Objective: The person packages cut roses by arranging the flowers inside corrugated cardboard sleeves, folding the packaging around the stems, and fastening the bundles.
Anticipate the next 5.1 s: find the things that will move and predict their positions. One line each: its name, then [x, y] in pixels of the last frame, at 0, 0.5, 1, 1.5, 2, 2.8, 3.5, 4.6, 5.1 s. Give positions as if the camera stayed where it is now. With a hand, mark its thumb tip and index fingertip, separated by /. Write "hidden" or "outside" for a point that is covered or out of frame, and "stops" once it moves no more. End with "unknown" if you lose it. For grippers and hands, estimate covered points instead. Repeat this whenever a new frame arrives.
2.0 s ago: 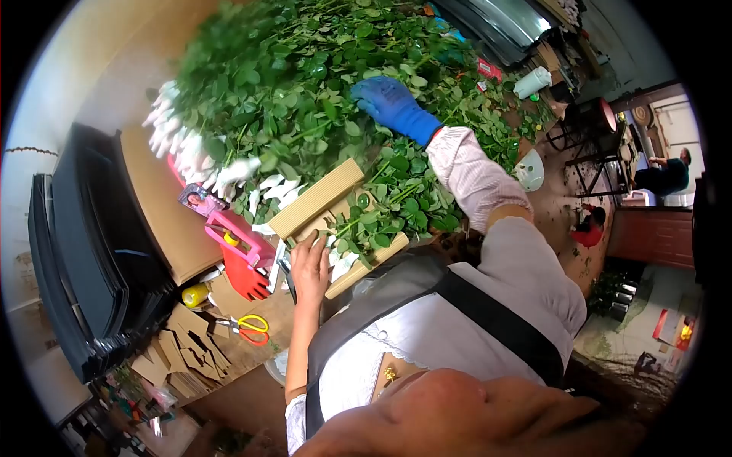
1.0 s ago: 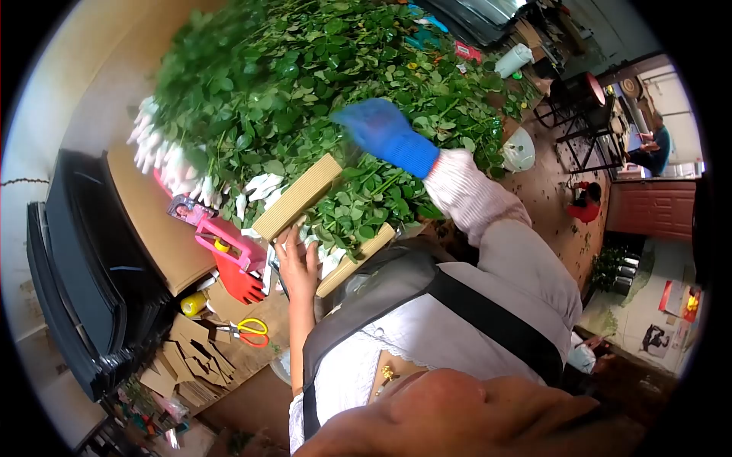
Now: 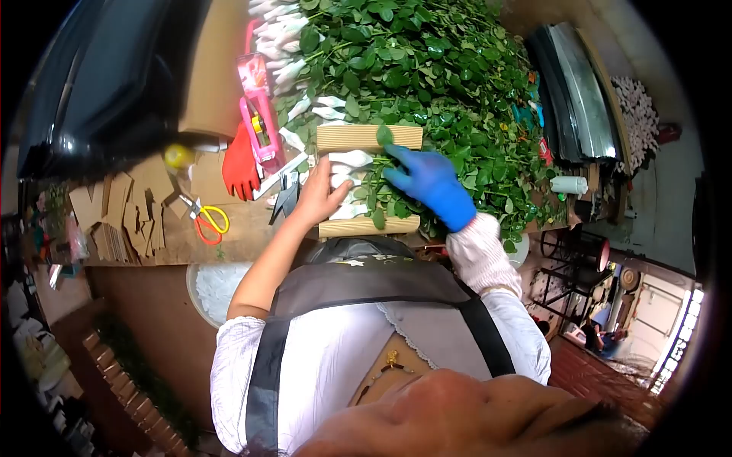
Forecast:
leafy pink rose stem: [387, 159] [385, 147] [377, 156] [369, 159] stops
white mesh bud sleeve: hidden hidden [338, 181] [338, 181] [338, 181] [337, 196] hidden hidden hidden
left hand: [348, 183]/[337, 161] [349, 171]/[338, 160] [325, 170]/[327, 167] [326, 163]/[327, 170] [312, 183]/[305, 187] [331, 199]/[325, 207] [336, 206]/[329, 215] [342, 217]/[332, 169] [345, 204]/[337, 174]
right hand: [392, 167]/[391, 153] [355, 167]/[357, 154] [368, 165]/[376, 161] [367, 166]/[373, 162] [362, 179]/[369, 160] [371, 187]/[371, 156] [366, 213]/[371, 204] [360, 199]/[362, 194] [361, 191]/[364, 182]

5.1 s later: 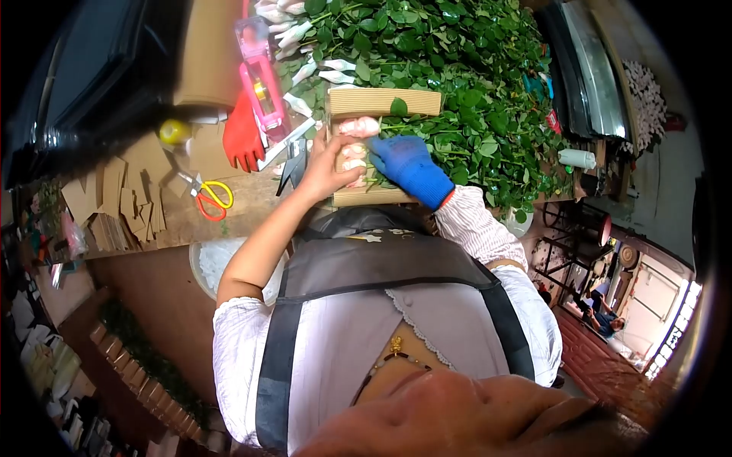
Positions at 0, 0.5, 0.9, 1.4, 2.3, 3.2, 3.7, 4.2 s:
leafy pink rose stem: [384, 128] [384, 124] [378, 122] [369, 127] [353, 131] [363, 129] hidden hidden
small flat cardboard piece: hidden hidden hidden hidden hidden hidden [335, 154] [363, 151]
left hand: [360, 171]/[350, 140] [360, 158]/[352, 145] [361, 158]/[352, 145] [360, 154]/[343, 127] [359, 144]/[346, 133] [219, 187]/[207, 151] [352, 194]/[304, 155] [372, 174]/[377, 129]
right hand: [377, 158]/[379, 148] [377, 152]/[380, 130] [372, 145]/[379, 135] [372, 143]/[377, 137] [364, 133]/[366, 125] [379, 158]/[374, 135] [348, 172]/[348, 159] [376, 137]/[384, 147]

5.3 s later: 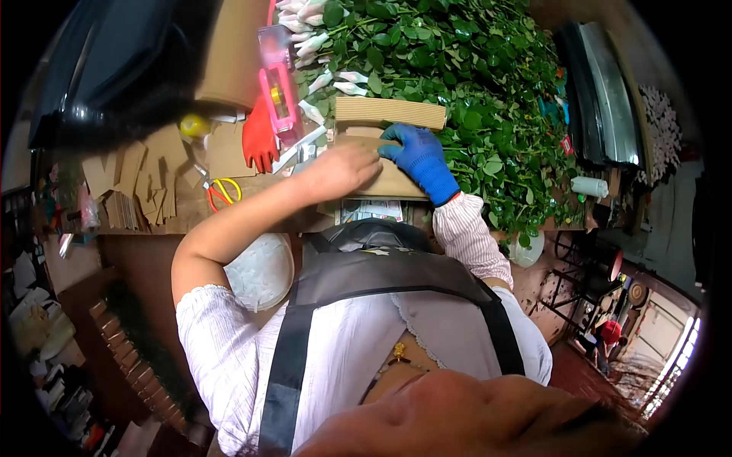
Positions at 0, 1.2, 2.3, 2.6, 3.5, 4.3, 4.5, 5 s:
black plier stapler: hidden [305, 161] [311, 202] [311, 204] [316, 130] [449, 170] [469, 157] [439, 192]
left hand: [361, 174]/[381, 157] [307, 187]/[288, 156] [294, 194]/[295, 185] [303, 186]/[303, 183] [307, 117]/[308, 114] [395, 193]/[414, 136] [402, 192]/[419, 143] [402, 188]/[416, 151]
right hand: [383, 149]/[388, 139] [394, 177]/[379, 154] [396, 174]/[378, 154] [397, 174]/[379, 154] [393, 178]/[378, 156] [431, 192]/[444, 166] [447, 169]/[449, 161] [438, 221]/[453, 192]

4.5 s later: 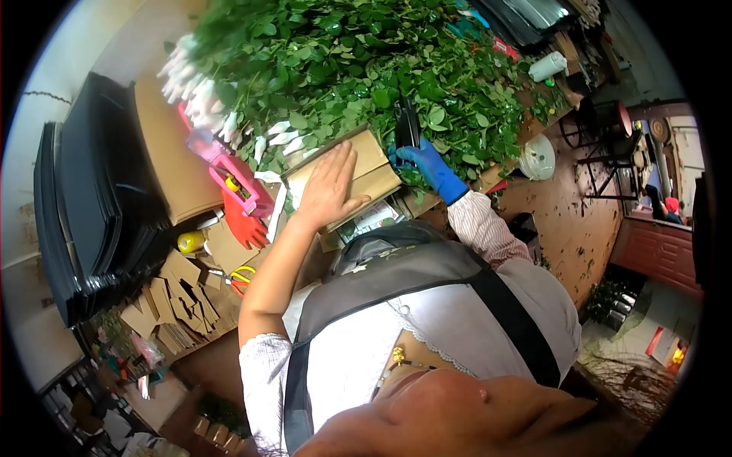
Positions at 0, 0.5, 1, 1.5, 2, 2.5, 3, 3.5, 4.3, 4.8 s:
black plier stapler: [407, 127] [403, 174] [411, 163] [289, 226] [293, 238] stops
strip of clear tape: hidden hidden hidden hidden [230, 193] [263, 217] [300, 204] hidden hidden hidden
strip of clear tape: hidden hidden hidden hidden hidden hidden hidden [249, 232] [282, 236] [389, 155]
left hand: [368, 197]/[352, 149] [366, 194]/[356, 156] [366, 204]/[353, 169] [303, 232]/[275, 218] [229, 200]/[238, 206] [272, 216]/[272, 224] [309, 220]/[297, 234] [248, 230]/[257, 234] [267, 215]/[273, 221] [372, 116]/[371, 114]
right hand: [397, 150]/[396, 141] [420, 199]/[417, 164] [416, 187]/[420, 159] [388, 146]/[389, 124] [354, 192]/[341, 165] [365, 180]/[355, 157] [358, 190]/[345, 171] [264, 244]/[260, 242] [302, 268]/[306, 262] [425, 163]/[408, 178]

